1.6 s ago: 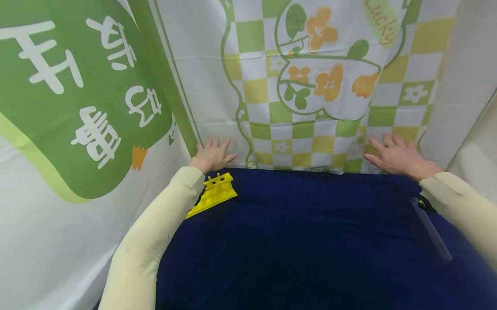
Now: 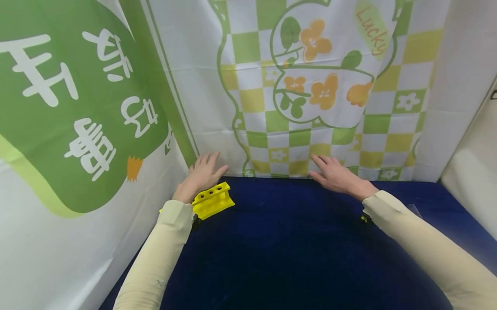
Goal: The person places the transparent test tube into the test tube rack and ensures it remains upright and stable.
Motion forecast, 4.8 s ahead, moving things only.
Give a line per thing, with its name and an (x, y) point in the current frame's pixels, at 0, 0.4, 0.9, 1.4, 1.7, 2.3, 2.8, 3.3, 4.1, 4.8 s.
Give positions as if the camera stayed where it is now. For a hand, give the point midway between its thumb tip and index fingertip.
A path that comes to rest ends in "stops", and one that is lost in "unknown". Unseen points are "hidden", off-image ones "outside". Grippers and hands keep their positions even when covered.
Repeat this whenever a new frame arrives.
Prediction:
left hand: (218, 158) (210, 162) (198, 169) unknown
right hand: (302, 164) (294, 167) (280, 173) (268, 176) (262, 177) (251, 183) (245, 185) (242, 188) (238, 190) (234, 193)

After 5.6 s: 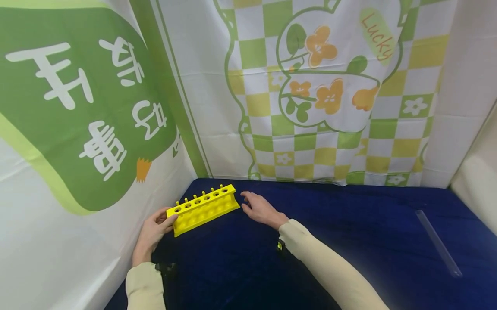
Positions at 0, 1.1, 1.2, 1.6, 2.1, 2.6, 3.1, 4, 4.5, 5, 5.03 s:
yellow test tube rack: (203, 209) (203, 211) (203, 211) (204, 210) (204, 211) (205, 211) (206, 212) (208, 212) (212, 212) stops

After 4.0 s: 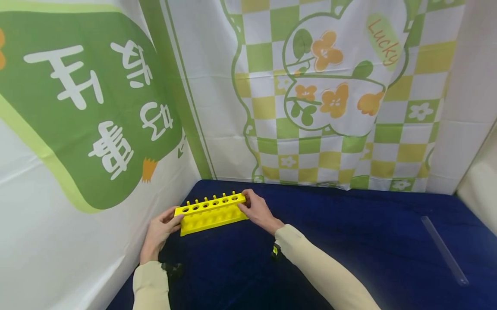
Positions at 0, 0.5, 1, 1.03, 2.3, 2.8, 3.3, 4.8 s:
yellow test tube rack: (212, 214) (215, 213) (218, 213) (219, 212) (229, 211) (231, 211) (234, 211) (248, 209)
left hand: (177, 208) (180, 208) (184, 206) (184, 206) (194, 204) (198, 204) (201, 204) (215, 202)
right hand: (233, 199) (235, 199) (238, 199) (238, 199) (249, 199) (252, 198) (254, 198) (268, 198)

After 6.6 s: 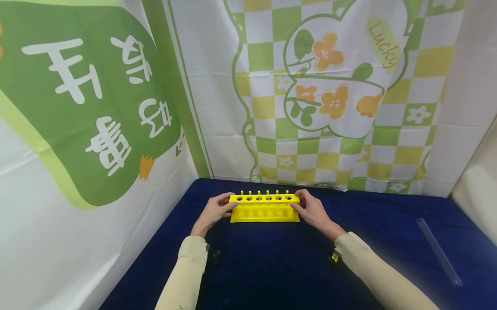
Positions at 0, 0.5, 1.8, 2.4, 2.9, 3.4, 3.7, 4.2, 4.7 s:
yellow test tube rack: (265, 208) (268, 208) (280, 209) (283, 208) (287, 208) (290, 209) (293, 210) (297, 210) (302, 210)
left hand: (230, 198) (235, 198) (245, 198) (248, 197) (252, 197) (255, 196) (258, 197) (262, 197) (267, 197)
right hand: (285, 199) (289, 201) (300, 202) (303, 202) (307, 203) (311, 204) (314, 205) (319, 205) (324, 204)

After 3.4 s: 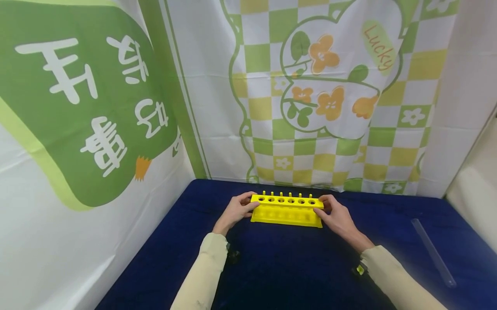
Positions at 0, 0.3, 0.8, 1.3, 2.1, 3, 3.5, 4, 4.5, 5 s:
yellow test tube rack: (287, 210) (290, 210) (294, 211) (298, 210) (303, 211) (309, 212) (312, 213) stops
left hand: (252, 197) (254, 197) (259, 198) (264, 198) (268, 198) (273, 198) (276, 199) stops
right hand: (308, 205) (311, 205) (316, 205) (320, 205) (325, 206) (332, 206) (336, 207) (338, 208) stops

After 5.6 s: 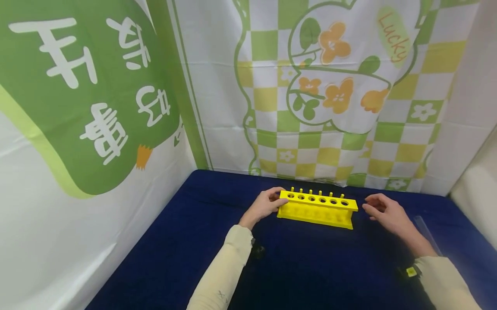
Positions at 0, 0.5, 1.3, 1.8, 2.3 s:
right hand: (353, 202) (359, 204) (370, 205) (379, 206) (390, 207)

